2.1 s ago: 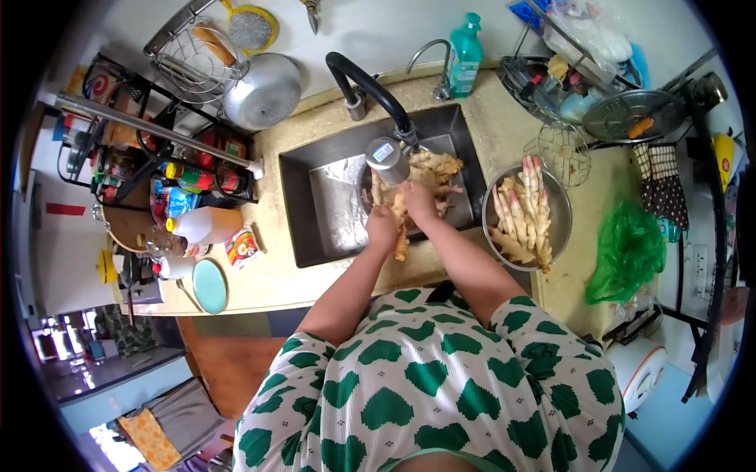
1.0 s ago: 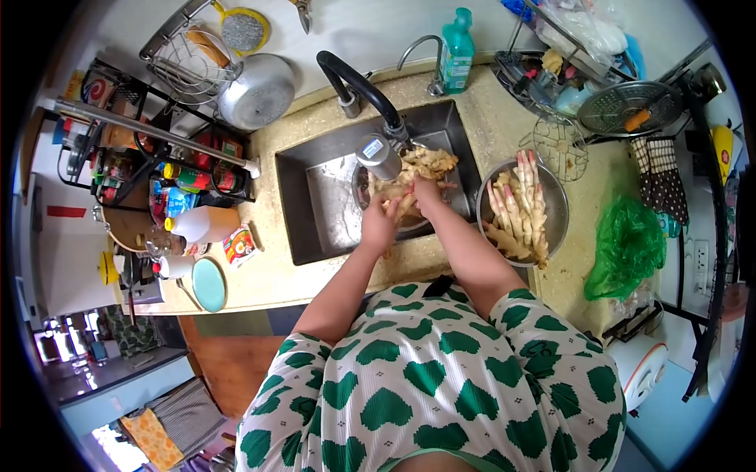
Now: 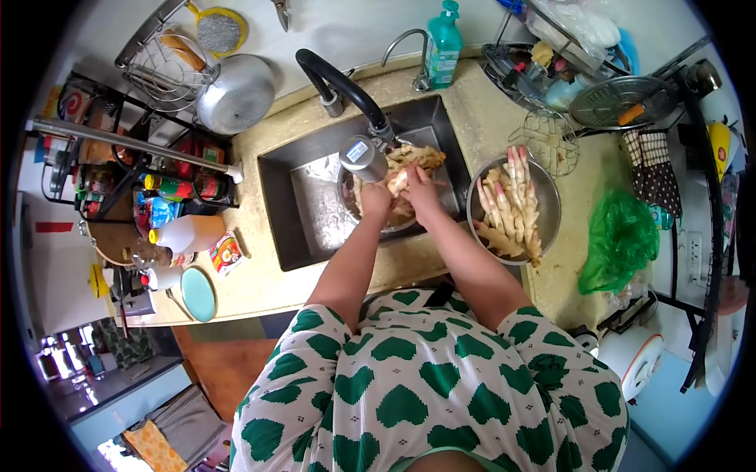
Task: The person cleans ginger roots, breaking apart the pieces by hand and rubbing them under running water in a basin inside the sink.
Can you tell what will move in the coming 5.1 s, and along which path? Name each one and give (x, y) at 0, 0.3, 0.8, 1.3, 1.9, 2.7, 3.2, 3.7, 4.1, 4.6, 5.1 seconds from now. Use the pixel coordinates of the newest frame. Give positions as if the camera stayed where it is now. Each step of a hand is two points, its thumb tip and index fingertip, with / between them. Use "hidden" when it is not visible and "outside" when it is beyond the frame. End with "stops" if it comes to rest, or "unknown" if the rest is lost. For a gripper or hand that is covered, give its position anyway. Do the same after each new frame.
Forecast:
branched ginger root with pink tip: (398, 183) (410, 185) (398, 201) (393, 201) (391, 199) (388, 201) (388, 199) (387, 198) (399, 191) (396, 181) (390, 193)
left hand: (385, 174)/(390, 181) (393, 179)/(399, 183) (381, 181)/(406, 190) (380, 185)/(381, 181) (373, 185)/(384, 181) (370, 193)/(381, 197) (375, 191)/(378, 198) (391, 195)/(401, 204) (394, 196)/(395, 206) (392, 191)/(389, 195) (379, 198)/(382, 205)
right hand: (412, 165)/(404, 168) (424, 164)/(419, 164) (408, 171)/(406, 172) (393, 183)/(398, 174) (396, 178)/(396, 170) (392, 188)/(389, 188) (395, 183)/(398, 182) (393, 182)/(386, 183) (399, 176)/(400, 172) (391, 177)/(398, 181) (395, 183)/(393, 184)

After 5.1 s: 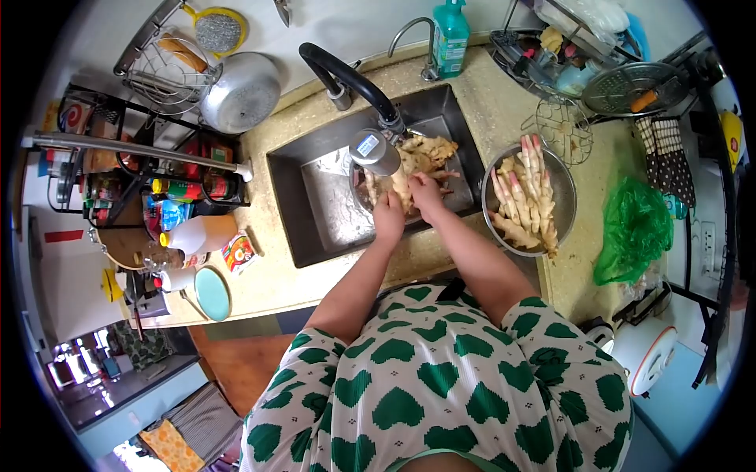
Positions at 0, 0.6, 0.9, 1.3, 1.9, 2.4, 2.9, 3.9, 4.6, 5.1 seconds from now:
branched ginger root with pink tip: (403, 185) (401, 186) (402, 185) (404, 187) (408, 185) (405, 182) (401, 175) (413, 159) (417, 161) (441, 163)
left hand: (392, 191)/(395, 198) (394, 195)/(393, 202) (392, 196)/(393, 202) (395, 202)/(392, 209) (399, 199)/(396, 209) (397, 192)/(401, 202) (387, 187)/(391, 190) (399, 179)/(406, 177) (390, 172)/(404, 173) (397, 173)/(406, 177)
right hand: (408, 175)/(406, 176) (406, 178)/(408, 180) (406, 183)/(408, 183) (405, 183)/(409, 171) (419, 168)/(419, 169) (406, 162)/(401, 167) (395, 182)/(399, 183) (405, 169)/(407, 166) (414, 163)/(419, 160) (435, 166)/(436, 165)

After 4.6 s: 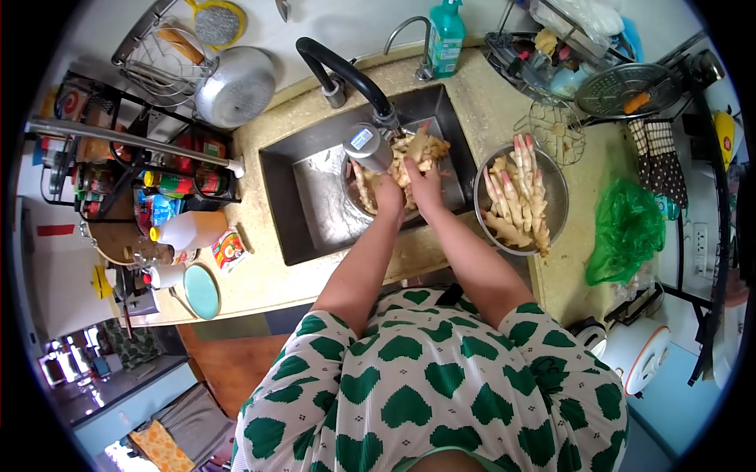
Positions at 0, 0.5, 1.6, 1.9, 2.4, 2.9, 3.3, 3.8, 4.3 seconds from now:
branched ginger root with pink tip: (410, 159) (434, 161) (406, 164) (408, 161) (402, 167) (404, 167) (412, 165) (407, 166) (412, 161)
left hand: (382, 170)/(397, 171) (389, 170)/(398, 175) (382, 168)/(405, 181) (395, 166)/(412, 188) (384, 171)/(403, 194) (388, 175)/(405, 196) (383, 171)/(399, 168) (378, 172)/(383, 170) (388, 182)/(384, 186)
right hand: (407, 161)/(412, 159) (428, 164)/(428, 163) (402, 176)/(410, 158) (405, 170)/(412, 157) (397, 177)/(403, 162) (403, 175)/(409, 158) (404, 175)/(419, 161) (400, 175)/(412, 163) (398, 170)/(411, 157)

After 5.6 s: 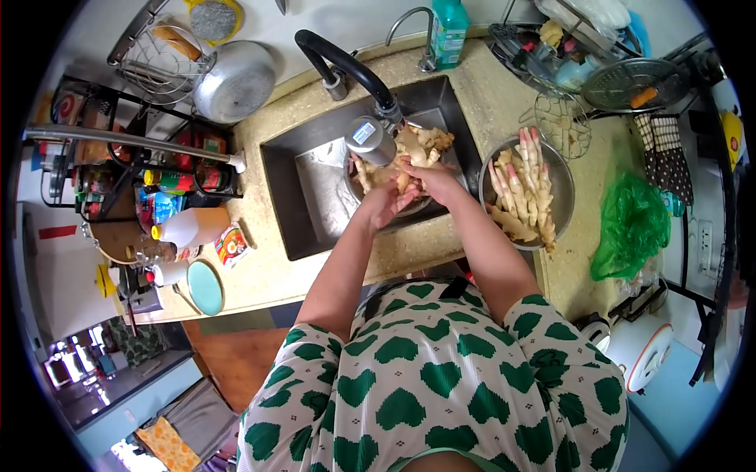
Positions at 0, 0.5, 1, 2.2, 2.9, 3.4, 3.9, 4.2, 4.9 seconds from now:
branched ginger root with pink tip: (413, 157) (417, 163) (403, 179) (416, 179) (404, 182) (403, 180) (403, 198) (404, 191) (376, 168)
left hand: (397, 177)/(410, 178) (396, 156)/(398, 173) (385, 177)/(387, 176) (393, 157)/(409, 169) (380, 156)/(405, 168) (405, 184)/(408, 181) (397, 196)/(394, 188) (392, 190)/(391, 184) (377, 173)/(375, 168)
right hand: (407, 167)/(403, 164) (424, 154)/(414, 168) (408, 168)/(403, 166) (425, 188)/(422, 173) (423, 191)/(405, 177) (423, 198)/(413, 180) (391, 161)/(390, 171) (388, 158)/(387, 157) (399, 163)/(400, 169)

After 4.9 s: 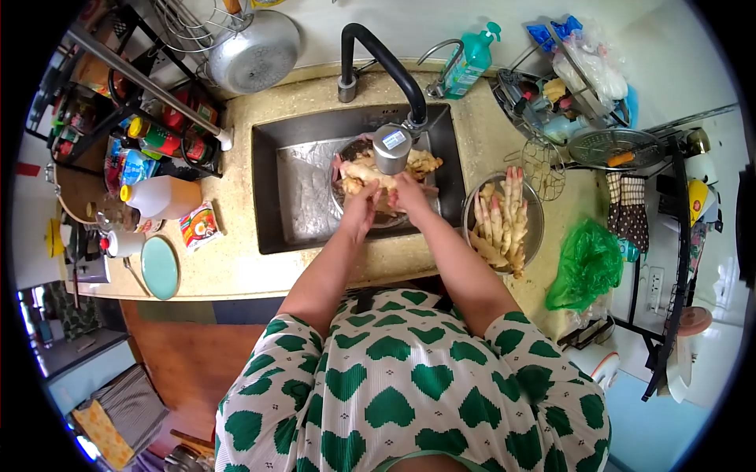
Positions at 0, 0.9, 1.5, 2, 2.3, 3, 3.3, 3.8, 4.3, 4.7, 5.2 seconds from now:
branched ginger root with pink tip: (372, 176) (372, 177) (416, 185) (502, 213) (520, 225) hidden hidden hidden hidden hidden hidden
slender ginger stalk with pink tip: (346, 183) (346, 183) (346, 183) (346, 183) (346, 183) (345, 181) (375, 178) (410, 197) (398, 196) (384, 192) (380, 190)
left hand: (374, 181)/(371, 176) (385, 178)/(381, 174) (387, 182)/(395, 192) (470, 213)/(464, 201) (471, 216)/(471, 204) (343, 210)/(342, 207) (375, 189)/(376, 189) (401, 169)/(405, 179) (390, 168)/(395, 181) (371, 177)/(384, 181) (376, 186)/(375, 185)
right hand: (394, 176)/(392, 182) (397, 186)/(401, 189) (424, 201)/(429, 201) (507, 240)/(513, 229) (525, 253)/(527, 243) (350, 206)/(354, 196) (379, 203)/(381, 199) (418, 206)/(414, 223) (403, 212)/(401, 221) (409, 197)/(407, 201) (397, 175)/(396, 177)

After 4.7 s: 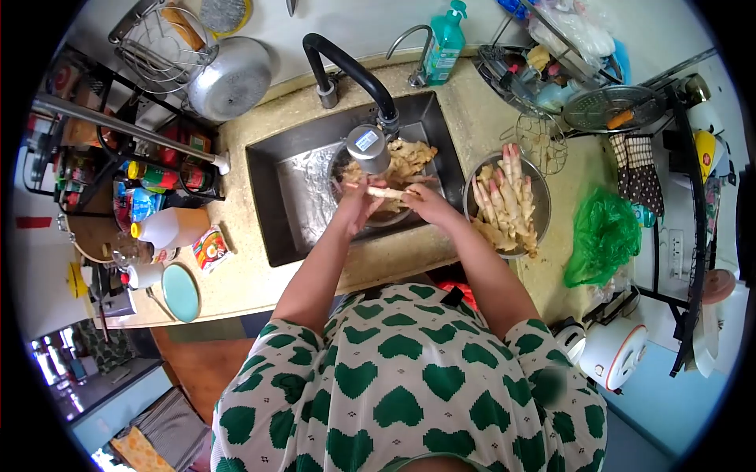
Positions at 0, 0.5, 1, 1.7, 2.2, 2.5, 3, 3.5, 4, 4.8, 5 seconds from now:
slender ginger stalk with pink tip: (378, 191) (372, 190) (356, 194) (370, 188) (364, 187) (363, 193) (357, 191) (354, 194) stops
left hand: (364, 178)/(377, 180) (369, 186)/(367, 185) (336, 192)/(343, 192) (369, 184)/(361, 184) (360, 184)/(357, 183) (350, 188)/(350, 188) (342, 185)/(341, 186) (337, 189)/(339, 195) (335, 192)/(338, 198) stops
right hand: (404, 193)/(403, 196) (386, 173)/(388, 174) (378, 186)/(380, 181) (390, 186)/(389, 183) (380, 185)/(381, 182) (382, 182)/(381, 181) (384, 173)/(381, 172) (379, 187)/(376, 182) (381, 179)/(378, 174) (386, 181)/(381, 175) (388, 177)/(381, 173)

